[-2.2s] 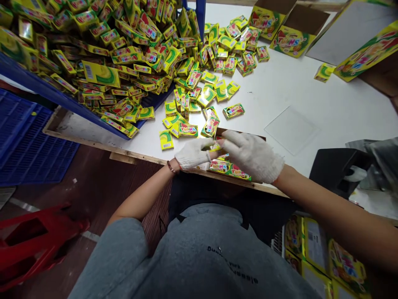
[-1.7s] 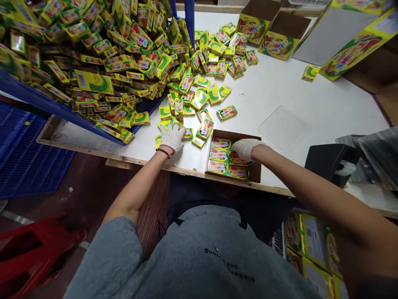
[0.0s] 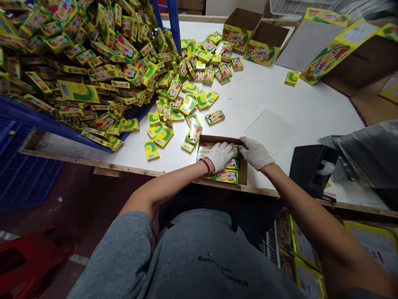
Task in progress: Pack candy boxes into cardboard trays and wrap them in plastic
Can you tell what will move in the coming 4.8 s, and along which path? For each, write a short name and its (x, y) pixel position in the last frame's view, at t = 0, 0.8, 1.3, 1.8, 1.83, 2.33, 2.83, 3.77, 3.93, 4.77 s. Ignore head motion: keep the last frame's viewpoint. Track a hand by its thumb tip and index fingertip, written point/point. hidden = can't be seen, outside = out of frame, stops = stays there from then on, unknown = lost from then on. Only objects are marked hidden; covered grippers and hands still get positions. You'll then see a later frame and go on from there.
yellow-green candy box: (232, 151) (233, 151) (232, 152) (230, 151) (230, 151) (222, 151) (223, 150) (222, 150) (224, 151) (234, 151)
left hand: (227, 158)/(233, 151) (233, 150)/(233, 149) (225, 153)/(229, 152) (220, 158)/(221, 149) (218, 160)/(219, 151) (216, 169)/(214, 161) (216, 170)/(216, 161) unknown
right hand: (241, 145)/(238, 138) (242, 146)/(236, 138) (240, 145)/(235, 136) (242, 144)/(237, 137) (241, 144)/(236, 137) (225, 155)/(225, 150) (225, 159)/(224, 146) (227, 150)/(227, 148) (226, 153)/(227, 146) (245, 143)/(244, 136)

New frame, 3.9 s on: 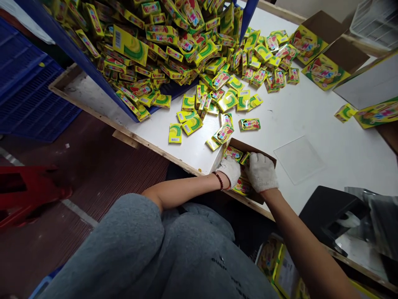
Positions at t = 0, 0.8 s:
yellow-green candy box: (246, 159) (258, 163)
left hand: (231, 175)/(237, 166) (247, 175)/(253, 169)
right hand: (248, 162)/(250, 155) (272, 160)/(272, 151)

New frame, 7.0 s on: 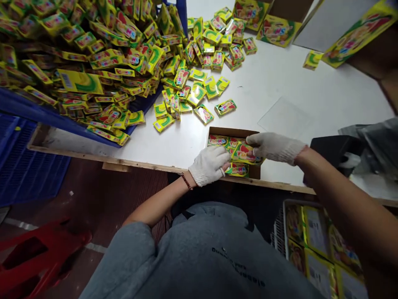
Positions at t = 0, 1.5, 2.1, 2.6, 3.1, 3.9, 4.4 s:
yellow-green candy box: (203, 115) (203, 115) (207, 111) (237, 116) (255, 126) (237, 166) (237, 167)
left hand: (228, 162)/(226, 162) (222, 167)/(217, 169) (207, 122)/(212, 123) (226, 118)/(236, 104) unknown

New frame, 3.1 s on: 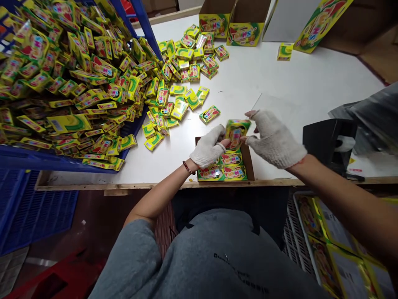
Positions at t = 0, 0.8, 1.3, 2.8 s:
yellow-green candy box: (236, 133) (232, 171) stops
yellow-green candy box: (210, 115) (210, 115) (211, 114) (235, 161)
right hand: (240, 135)/(236, 127) (233, 174)/(230, 172) (231, 175)/(229, 172) (241, 167)/(234, 161)

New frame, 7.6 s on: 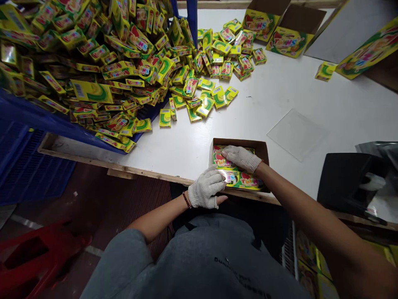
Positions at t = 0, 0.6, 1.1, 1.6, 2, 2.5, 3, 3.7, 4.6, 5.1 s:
yellow-green candy box: (205, 106) (205, 106) (208, 107) (252, 135) (229, 146) (223, 149) (223, 151) (224, 153) hidden hidden
yellow-green candy box: (194, 113) (194, 113) (194, 113) (194, 113) (194, 113) (194, 113) (194, 113) (196, 114) (235, 145) (226, 150)
left hand: (229, 200)/(227, 189) (215, 150)/(216, 145) (203, 109)/(205, 107) (237, 150)/(232, 151) (236, 166)/(227, 162) (229, 167)/(228, 166) (229, 168)/(227, 167) (203, 122)/(195, 115) (224, 146)/(223, 137) (224, 158)/(222, 159)
right hand: (219, 154)/(217, 159) (226, 155)/(222, 161) (243, 140)/(238, 145) (252, 141)/(248, 134) (239, 149)/(234, 146) (234, 152)/(229, 155) (236, 159)/(222, 151) (241, 157)/(234, 160) unknown

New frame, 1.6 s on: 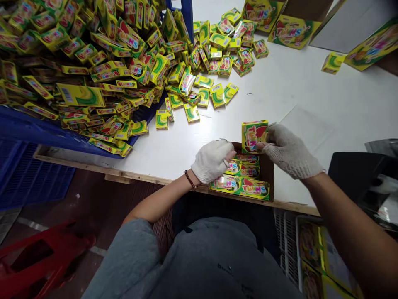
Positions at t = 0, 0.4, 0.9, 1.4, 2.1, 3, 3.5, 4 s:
yellow-green candy box: (254, 137) (230, 148) (223, 151) (223, 153) (224, 155) hidden hidden hidden
yellow-green candy box: (192, 113) (192, 113) (192, 113) (192, 113) (194, 114) (235, 149) (226, 152) hidden
left hand: (238, 154)/(232, 153) (236, 169)/(227, 165) (229, 171)/(228, 169) (229, 171)/(228, 170) (201, 123)/(194, 115) (224, 150)/(223, 139) (224, 160)/(223, 161) (199, 128)/(193, 124)
right hand: (254, 143)/(250, 136) (240, 151)/(234, 147) (235, 154)/(230, 157) (237, 161)/(223, 153) (242, 158)/(234, 162) unknown

